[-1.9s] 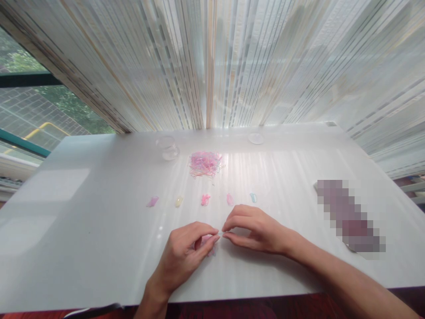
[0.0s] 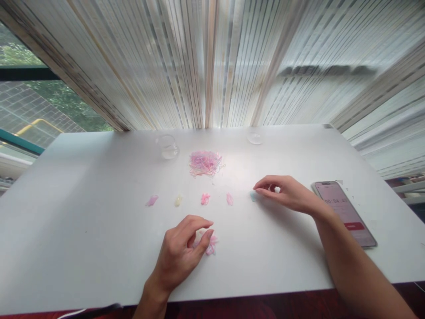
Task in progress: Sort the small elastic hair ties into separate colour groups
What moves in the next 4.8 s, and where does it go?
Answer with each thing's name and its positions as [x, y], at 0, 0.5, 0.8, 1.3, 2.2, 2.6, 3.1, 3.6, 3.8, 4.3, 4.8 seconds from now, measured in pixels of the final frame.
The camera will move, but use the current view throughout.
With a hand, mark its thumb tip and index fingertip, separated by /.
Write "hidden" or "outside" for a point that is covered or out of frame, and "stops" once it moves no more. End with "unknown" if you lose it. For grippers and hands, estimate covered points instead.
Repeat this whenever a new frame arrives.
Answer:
left hand: [208, 230]/[211, 227] [209, 229]/[212, 227] [208, 229]/[212, 227] [193, 232]/[199, 230] [195, 234]/[200, 233] [194, 235]/[200, 233] [204, 251]/[214, 241] [202, 249]/[210, 251] [202, 248]/[208, 251] [203, 246]/[209, 242] [206, 244]/[210, 243]
right hand: [256, 190]/[256, 196] [258, 198]/[258, 200] [258, 194]/[259, 197] [257, 192]/[254, 195] [251, 199]/[250, 203] [256, 191]/[252, 193] [234, 228]/[229, 232] [213, 257]/[220, 253] [214, 252]/[220, 253] [217, 249]/[219, 250] [216, 249]/[217, 249]

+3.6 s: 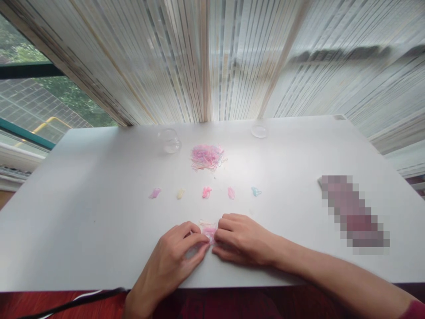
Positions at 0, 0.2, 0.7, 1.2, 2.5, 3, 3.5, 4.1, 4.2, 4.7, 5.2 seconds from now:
left hand: [203, 241]/[210, 243] [202, 240]/[209, 243] [203, 238]/[209, 234] [206, 236]/[210, 236] [207, 236]/[213, 235] [211, 231]/[213, 228] [209, 228]/[212, 227] [210, 228]/[214, 231] [210, 227]/[213, 227] [211, 229]/[215, 231] [211, 230]/[215, 232]
right hand: [213, 249]/[220, 246] [214, 245]/[220, 246] [217, 241]/[219, 242] [216, 241]/[217, 241] [219, 235]/[215, 233] [221, 228]/[219, 230] [222, 229]/[220, 226] [223, 227]/[221, 228] [222, 227]/[221, 229] [221, 232]/[218, 229] [224, 227]/[221, 228]

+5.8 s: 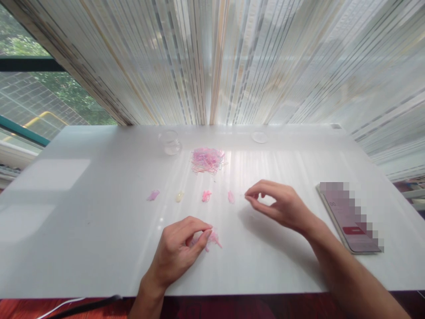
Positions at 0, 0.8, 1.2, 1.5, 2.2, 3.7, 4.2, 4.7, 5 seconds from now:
light blue elastic hair tie: [242, 195] [257, 194] [257, 194] [257, 195] [257, 194] hidden hidden hidden hidden
left hand: [207, 231]/[211, 232] [206, 232]/[209, 231] [207, 231]/[209, 232] [206, 231]/[209, 233] [203, 231]/[206, 233] [197, 245]/[201, 243] stops
right hand: [249, 199]/[247, 202] [261, 194]/[264, 199] [261, 194]/[264, 200] [261, 195]/[264, 200] [262, 194]/[263, 198] [210, 247]/[203, 244] [212, 245]/[206, 246] stops

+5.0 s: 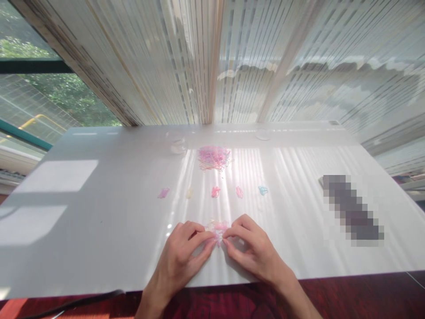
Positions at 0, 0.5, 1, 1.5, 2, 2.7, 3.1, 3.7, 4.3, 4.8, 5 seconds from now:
pale yellow elastic hair tie: hidden hidden [223, 238] [224, 237] [225, 235] [225, 234] [195, 204] [187, 194] [190, 194] hidden hidden
left hand: [210, 237]/[214, 238] [211, 241]/[215, 240] [217, 241]/[222, 242] [216, 239]/[223, 240] [218, 235]/[219, 239] [216, 234]/[220, 237] [189, 210]/[190, 211] [179, 198]/[180, 200] [179, 199]/[179, 196] [189, 208]/[192, 203] [198, 231]/[204, 229]
right hand: [227, 239]/[223, 240] [228, 240]/[223, 241] [229, 242]/[223, 234] [231, 238]/[226, 239] [233, 236]/[230, 240] [235, 233]/[231, 236] [236, 231]/[231, 229] [235, 231]/[229, 230] [234, 230]/[228, 231] [236, 228]/[230, 227] [238, 226]/[231, 226]

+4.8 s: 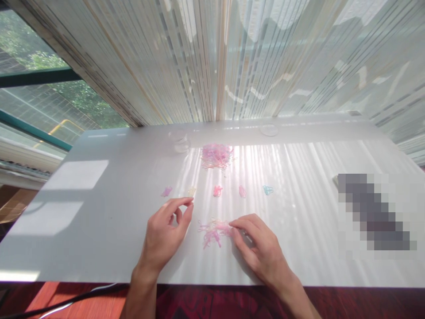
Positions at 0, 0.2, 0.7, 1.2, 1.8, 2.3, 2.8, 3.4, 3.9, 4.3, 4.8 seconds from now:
purple elastic hair tie: hidden hidden hidden hidden [219, 247] [219, 246] [218, 243] [221, 233] [167, 196] [162, 191] [165, 193]
left hand: [189, 207]/[192, 202] [198, 231]/[204, 228] [201, 238]/[203, 245] [201, 239]/[205, 244] [212, 246]/[218, 246] [213, 248]/[219, 250] [211, 242]/[215, 245] [214, 233]/[216, 236] [161, 201]/[162, 201] [155, 197]/[153, 197] [158, 199]/[158, 198]
right hand: [237, 229]/[230, 228] [239, 227]/[231, 227] [226, 250]/[227, 251] [228, 244]/[224, 252] [226, 252]/[222, 255] [226, 248]/[222, 245] [227, 246]/[223, 246] [231, 235]/[225, 234] [234, 230]/[227, 230] stops

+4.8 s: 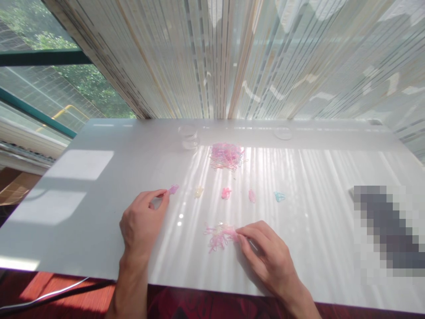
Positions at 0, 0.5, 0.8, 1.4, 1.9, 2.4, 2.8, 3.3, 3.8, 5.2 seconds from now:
purple elastic hair tie: [171, 191] [170, 189] [202, 214] [231, 237] [200, 208] [169, 189] [170, 189] hidden hidden hidden
left hand: [164, 196]/[164, 195] [160, 194]/[161, 194] [192, 215]/[196, 217] [221, 236]/[229, 239] [191, 211]/[193, 215] [160, 193]/[162, 193] [163, 195]/[165, 188] [171, 196]/[170, 191] [170, 195]/[168, 188] [230, 236]/[235, 236]
right hand: [243, 235]/[236, 235] [243, 236]/[236, 236] [244, 236]/[237, 235] [242, 241]/[237, 242] [244, 238]/[237, 238] [241, 238]/[235, 238] [243, 237]/[236, 237] [242, 237]/[235, 237] [245, 235]/[237, 235] [248, 233]/[245, 236]

